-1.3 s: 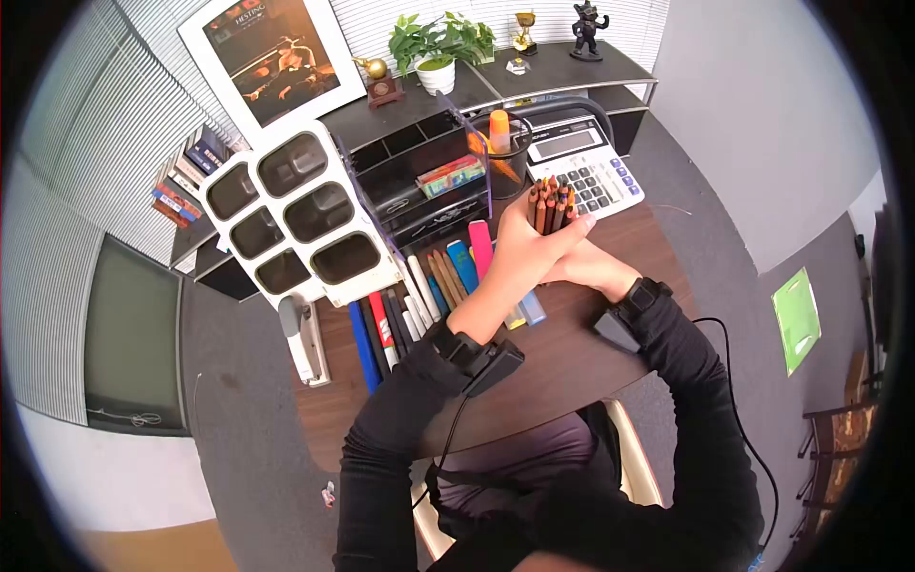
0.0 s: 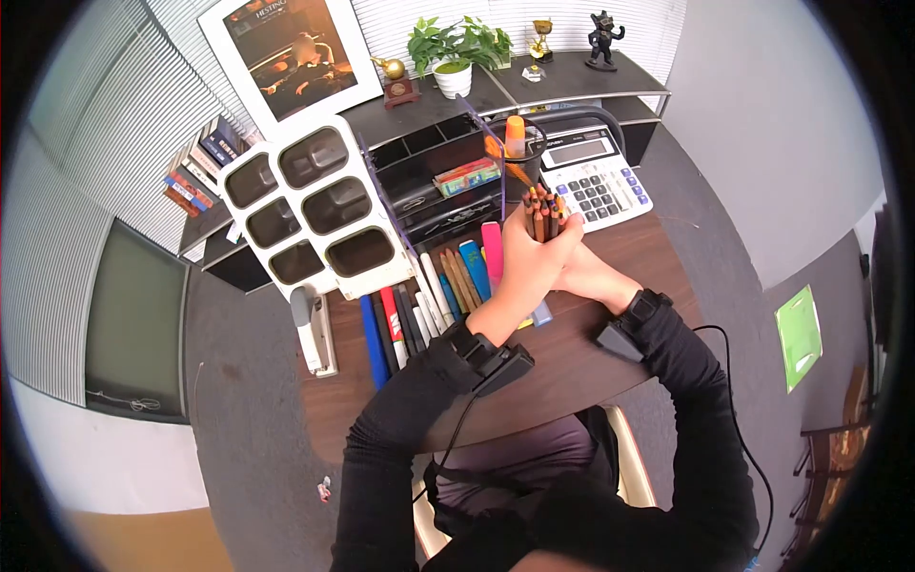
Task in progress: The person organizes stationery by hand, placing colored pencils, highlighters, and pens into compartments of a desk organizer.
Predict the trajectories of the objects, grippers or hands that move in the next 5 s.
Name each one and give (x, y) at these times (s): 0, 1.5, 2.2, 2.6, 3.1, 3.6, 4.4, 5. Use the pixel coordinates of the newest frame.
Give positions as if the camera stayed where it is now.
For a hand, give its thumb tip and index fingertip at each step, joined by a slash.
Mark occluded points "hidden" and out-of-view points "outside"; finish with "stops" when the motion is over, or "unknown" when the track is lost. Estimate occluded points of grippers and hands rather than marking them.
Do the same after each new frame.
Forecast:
bunch of colored pencils: (543, 217) (363, 297) (344, 282) (349, 267) (357, 269) stops
bunch of highlighters: (489, 260) (489, 260) (489, 260) (489, 260) (489, 260) (489, 260) (505, 265) (519, 219)
left hand: (578, 218)/(561, 216) (365, 261)/(397, 269) (338, 264)/(388, 251) (327, 262)/(392, 250) (324, 267)/(383, 250) (379, 313)/(453, 315) (459, 258)/(493, 265) (458, 254)/(469, 247)
right hand: (526, 277)/(516, 228) (368, 305)/(371, 322) (340, 319)/(366, 381) (357, 299)/(345, 321) (491, 235)/(500, 234) (480, 307)/(508, 219) (526, 291)/(523, 238) (532, 250)/(526, 219)

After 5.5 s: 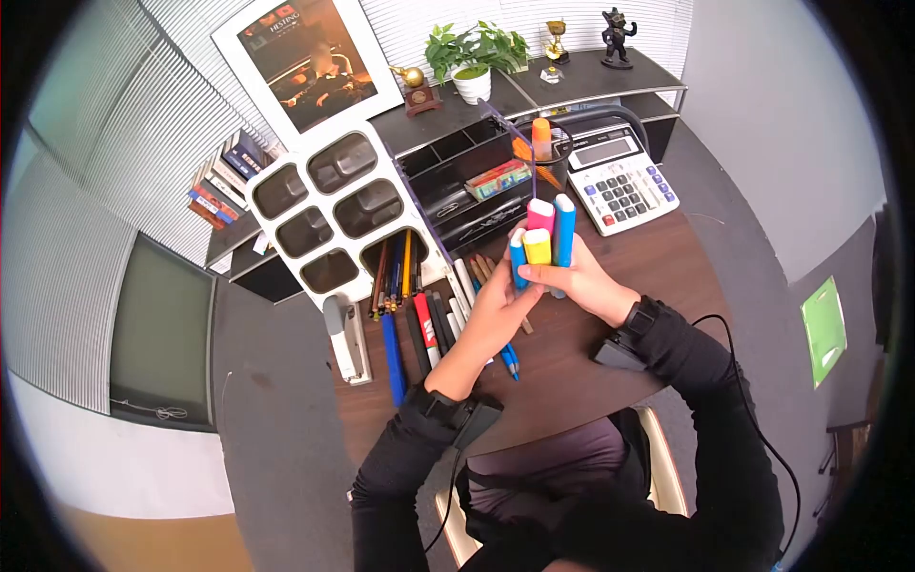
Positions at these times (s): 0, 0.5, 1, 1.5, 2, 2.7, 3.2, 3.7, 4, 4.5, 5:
bunch of highlighters: (542, 242) (530, 260) (529, 267) (524, 280) (524, 266) (535, 276) (538, 277) (539, 291) (538, 291) (555, 272) (434, 262)
left hand: (542, 288)/(530, 247) (532, 282)/(523, 253) (546, 298)/(528, 257) (546, 305)/(535, 273) (533, 289)/(530, 269) (540, 289)/(532, 271) (553, 304)/(543, 266) (557, 314)/(555, 277) (553, 311)/(552, 275) (572, 329)/(568, 283) (468, 299)/(496, 283)
right hand: (519, 273)/(511, 241) (520, 274)/(502, 230) (517, 293)/(498, 237) (513, 317)/(485, 251) (518, 294)/(504, 252) (553, 225)/(520, 228) (544, 287)/(508, 263) (532, 336)/(496, 288) (526, 335)/(498, 297) (554, 273)/(509, 248) (557, 275)/(494, 254)

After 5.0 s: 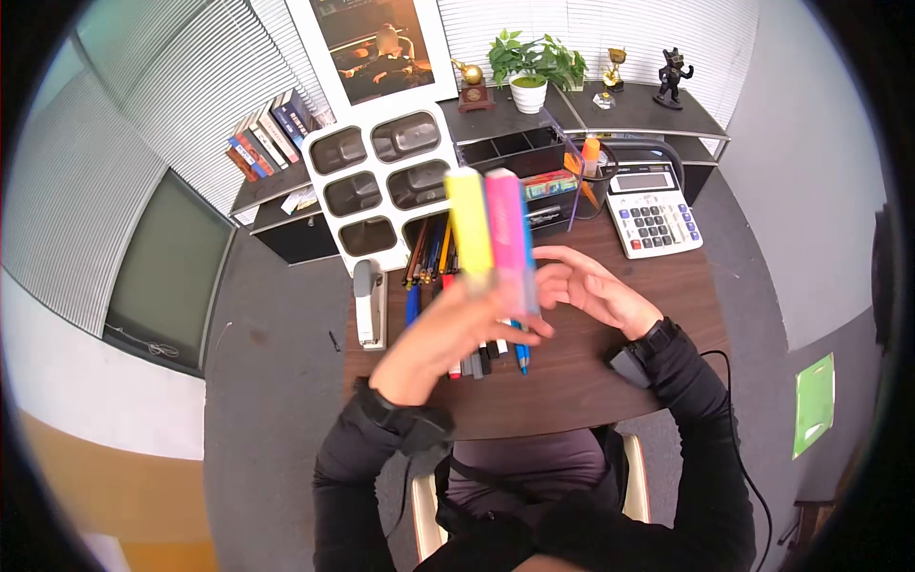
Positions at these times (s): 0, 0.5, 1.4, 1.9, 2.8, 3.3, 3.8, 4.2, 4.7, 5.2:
bunch of highlighters: (490, 239) (408, 193) (425, 199) (424, 185) (427, 191) (422, 200) (424, 181) (399, 156) (404, 145) (407, 146)
left hand: (511, 279)/(534, 274) (406, 199)/(432, 200) (403, 176)/(447, 202) (394, 180)/(430, 200) (423, 205)/(407, 184) (421, 210)/(413, 192) (406, 203)/(399, 186) (366, 188)/(352, 178) (388, 178)/(379, 152) (405, 177)/(402, 154)
right hand: (589, 277)/(532, 250) (574, 271)/(527, 259) (569, 281)/(525, 269) (570, 282)/(525, 272) (477, 237)/(464, 216) (437, 197)/(424, 190) (449, 178)/(436, 163) (452, 146)/(437, 117) (441, 149)/(428, 127) (433, 161)/(414, 137)

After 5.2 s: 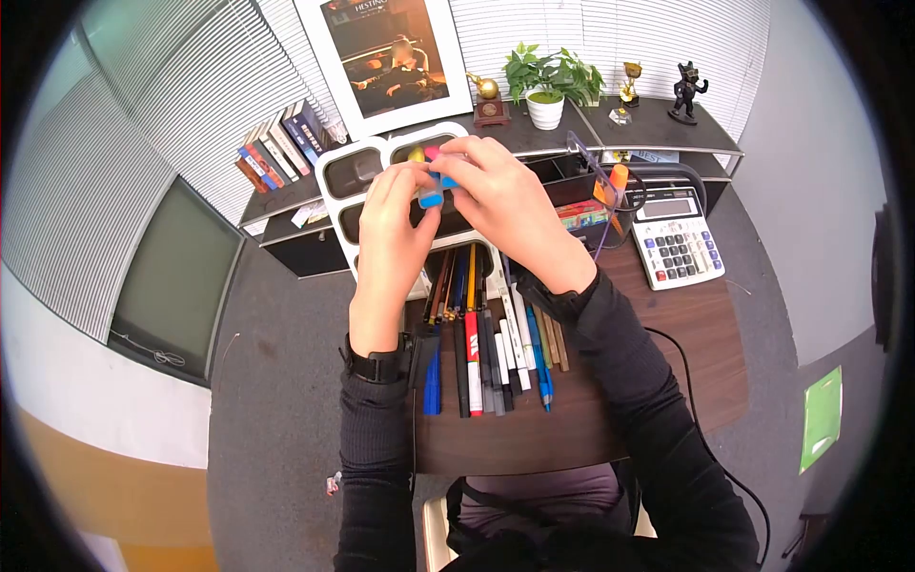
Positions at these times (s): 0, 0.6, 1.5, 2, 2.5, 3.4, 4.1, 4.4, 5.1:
bunch of brown pens: (550, 333) (550, 333) (550, 333) (550, 321) (562, 317) (456, 225) (427, 226) (435, 223) (452, 215)
light blue pen: (539, 357) (539, 357) (539, 357) (539, 357) (539, 357) (539, 357) (539, 357) (539, 357) (533, 319)
dark blue marker: (432, 373) (432, 373) (432, 373) (432, 373) (453, 361) (438, 367) stops
left hand: (430, 207)/(428, 184) (440, 204)/(420, 156) (473, 417)/(448, 363) (507, 390)/(449, 338) (470, 394)/(427, 348) (474, 404)/(440, 359) (472, 404)/(439, 358) (467, 404)/(437, 357) (464, 396)/(429, 351)
right hand: (461, 192)/(442, 166) (465, 192)/(451, 165) (547, 367)/(547, 319) (562, 360)/(553, 322) (586, 338)/(581, 308) (510, 242)/(492, 221) (447, 233)/(441, 229) (441, 258)/(436, 250) (561, 357)/(542, 318)

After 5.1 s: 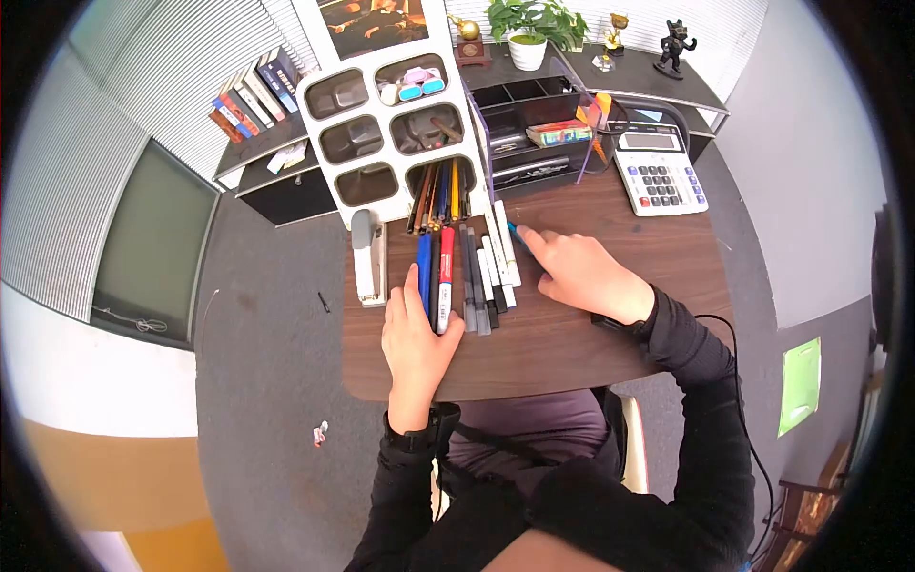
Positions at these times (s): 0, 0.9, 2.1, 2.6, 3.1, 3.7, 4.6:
light blue pen: (518, 235) (513, 245) (521, 254) stops
long white pen: (499, 255) (513, 232) (512, 240) stops
white pen with green tip: (508, 243) (505, 218) (518, 224) stops
dark blue marker: (425, 272) (425, 272) (425, 272) (435, 269) (428, 277) (444, 272) (425, 255)
black marker: (435, 283) (435, 283) (435, 283) (447, 276) (439, 284) (448, 287) (434, 262)
gray pen: (466, 277) (466, 277) (466, 277) (462, 277) (458, 277) (459, 268) (460, 253)
left hand: (450, 316)/(413, 267) (448, 311)/(412, 269) (475, 312)/(427, 263) (455, 314)/(419, 262) (455, 321)/(425, 274) (451, 312)/(436, 283) (472, 308)/(438, 277)

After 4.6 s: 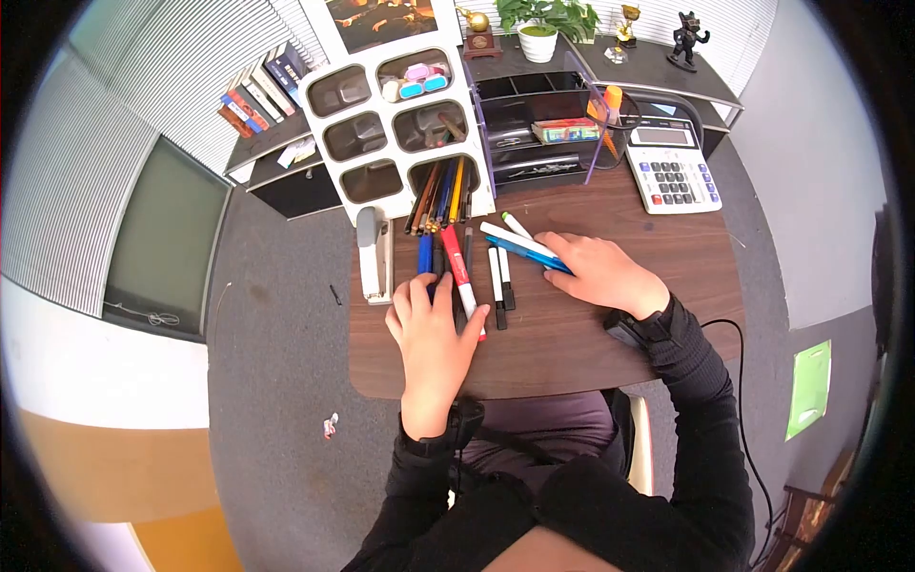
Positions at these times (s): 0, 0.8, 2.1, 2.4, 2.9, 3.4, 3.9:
light blue pen: (530, 253) (535, 228) (560, 241) stops
long white pen: (519, 240) (543, 247) (538, 263) (556, 281) stops
pair of white markers with black caps: (500, 279) (500, 279) (500, 279) (510, 264) (514, 256) (472, 302) (377, 287)
red and white marker: (462, 279) (494, 287) stops
dark blue marker: (425, 257) (399, 283) stops
black marker: (437, 262) (438, 264) (435, 271) (420, 298) stops
gray pen: (466, 252) (455, 251) (449, 270) (465, 262) (450, 284) stops
gray pen: hidden (482, 284) (455, 275) (473, 272) (468, 278) (471, 290) (471, 290)
left hand: (478, 308)/(444, 275) (485, 316)/(452, 274) (450, 321)/(436, 276) (473, 324)/(456, 273) (474, 324)/(446, 278) (456, 305)/(453, 275) (385, 279)/(407, 269)
right hand: (552, 275)/(543, 240) (560, 248)/(555, 236) (534, 270)/(532, 245) (529, 296)/(519, 267) (537, 285)/(519, 249) (496, 324)/(477, 297) (486, 344)/(476, 312)

